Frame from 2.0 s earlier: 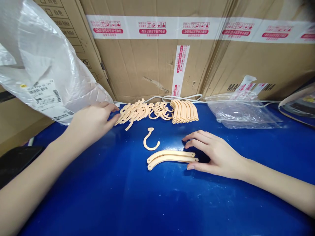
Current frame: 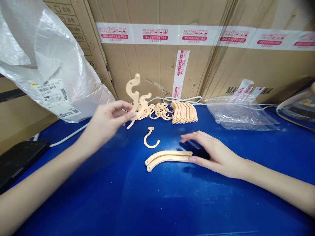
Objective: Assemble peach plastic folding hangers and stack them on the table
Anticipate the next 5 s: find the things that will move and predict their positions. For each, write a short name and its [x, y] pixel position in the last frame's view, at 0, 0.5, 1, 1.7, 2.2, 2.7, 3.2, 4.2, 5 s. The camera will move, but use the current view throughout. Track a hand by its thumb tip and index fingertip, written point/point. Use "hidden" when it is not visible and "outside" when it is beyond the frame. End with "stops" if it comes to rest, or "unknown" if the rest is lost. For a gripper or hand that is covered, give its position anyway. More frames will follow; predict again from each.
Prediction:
small peach hanger clip: [132, 90] [178, 136] [184, 137] [176, 135] [181, 135] stops
small peach hanger clip: [141, 106] [179, 151] [161, 123] [174, 138] [180, 137] stops
left hand: [137, 114]/[133, 112] [172, 156]/[172, 159] [160, 137]/[160, 136] [160, 141]/[168, 141] [162, 142]/[167, 132] [166, 152]/[167, 139] [162, 143]/[162, 133] [164, 157]/[165, 149] [167, 156]/[165, 153]
right hand: [190, 159]/[183, 141] [192, 144]/[185, 136] [194, 134]/[191, 132] [192, 141]/[188, 129] [194, 138]/[190, 130] [191, 139]/[188, 134] [193, 137]/[194, 137] [192, 137]/[192, 134] [192, 138]/[189, 133]

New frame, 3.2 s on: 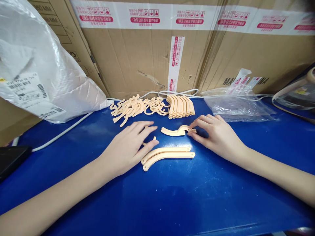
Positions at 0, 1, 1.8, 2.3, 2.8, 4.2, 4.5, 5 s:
peach plastic hanger hook: [145, 143] [145, 143] [145, 143] [145, 143] [140, 135] [144, 133] [160, 139] [172, 172]
left hand: [157, 142]/[157, 130] [160, 156]/[160, 147] [163, 155]/[161, 152] [162, 156]/[166, 151] [145, 136]/[131, 141] [139, 135]/[138, 138] [150, 149]/[146, 156] [161, 174]/[151, 187]
right hand: [190, 133]/[192, 132] [190, 132]/[189, 129] [190, 134]/[186, 128] [182, 158]/[181, 149] [184, 157]/[182, 148] [184, 161]/[181, 148] [189, 166]/[176, 139] [183, 171]/[174, 165]

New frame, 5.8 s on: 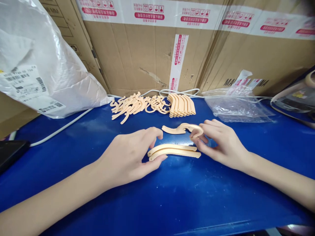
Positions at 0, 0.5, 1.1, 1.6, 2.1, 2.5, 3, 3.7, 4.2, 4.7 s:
peach plastic hanger hook: [197, 129] [194, 122] [186, 124] stops
long curved peach hanger arm: [174, 152] [176, 153] [186, 158] [147, 138] [151, 145] [160, 146] [160, 145] [161, 147] [162, 148] [164, 149]
left hand: [163, 154]/[160, 144] [164, 157]/[156, 159] [167, 155]/[161, 154] [152, 116]/[151, 131] [159, 150]/[154, 150] [164, 150]/[158, 150] [161, 150]/[160, 150] [158, 150]/[161, 151] [160, 153]/[165, 149] [163, 153]/[168, 146]
right hand: [193, 140]/[194, 142] [184, 134]/[182, 140] [178, 134]/[176, 125] [177, 134]/[175, 125] [178, 134]/[176, 123] [178, 133]/[176, 119] stops

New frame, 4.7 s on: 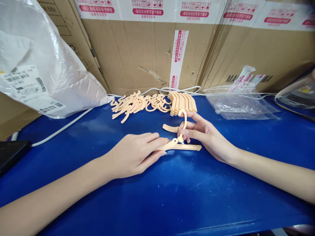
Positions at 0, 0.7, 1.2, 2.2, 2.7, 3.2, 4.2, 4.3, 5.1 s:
left hand: [163, 151]/[169, 144] [165, 153]/[169, 143] [165, 151]/[170, 141] [167, 155]/[172, 145] [162, 150]/[172, 140] [164, 152]/[170, 142] [167, 156]/[173, 145] stops
right hand: [181, 131]/[179, 117] [179, 134]/[176, 119] [179, 133]/[177, 118] [176, 134]/[174, 124] [182, 131]/[182, 110] [182, 131]/[179, 111] [184, 132]/[183, 115] stops

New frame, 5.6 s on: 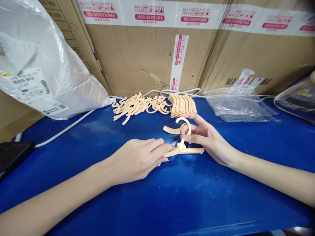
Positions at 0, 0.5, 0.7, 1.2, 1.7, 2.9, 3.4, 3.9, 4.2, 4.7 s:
right hand: [183, 137]/[181, 118] [183, 135]/[180, 118] [183, 135]/[180, 118] [183, 136]/[177, 116] [183, 137]/[178, 118] [183, 137]/[179, 119] [184, 139]/[178, 120] [185, 135]/[179, 117] [184, 135]/[178, 117] [182, 138]/[173, 117]

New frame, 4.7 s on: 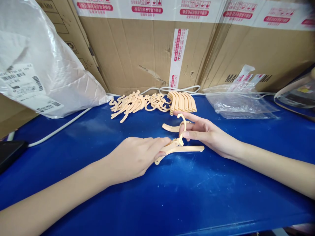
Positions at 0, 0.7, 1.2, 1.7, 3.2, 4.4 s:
peach plastic hanger hook: [185, 125] [187, 125] [189, 125] [190, 125] [183, 115] [167, 111]
long curved peach hanger arm: [166, 148] [167, 147] [169, 147] [168, 149] [161, 142] [156, 141]
left hand: [165, 152]/[169, 144] [160, 150]/[167, 145] [158, 150]/[167, 143] [157, 152]/[170, 143] [158, 145]/[171, 132] [162, 145]/[166, 136]
right hand: [182, 135]/[173, 113] [182, 134]/[174, 114] [182, 134]/[175, 112] [184, 135]/[176, 113] [183, 138]/[178, 121] [182, 152]/[176, 153]

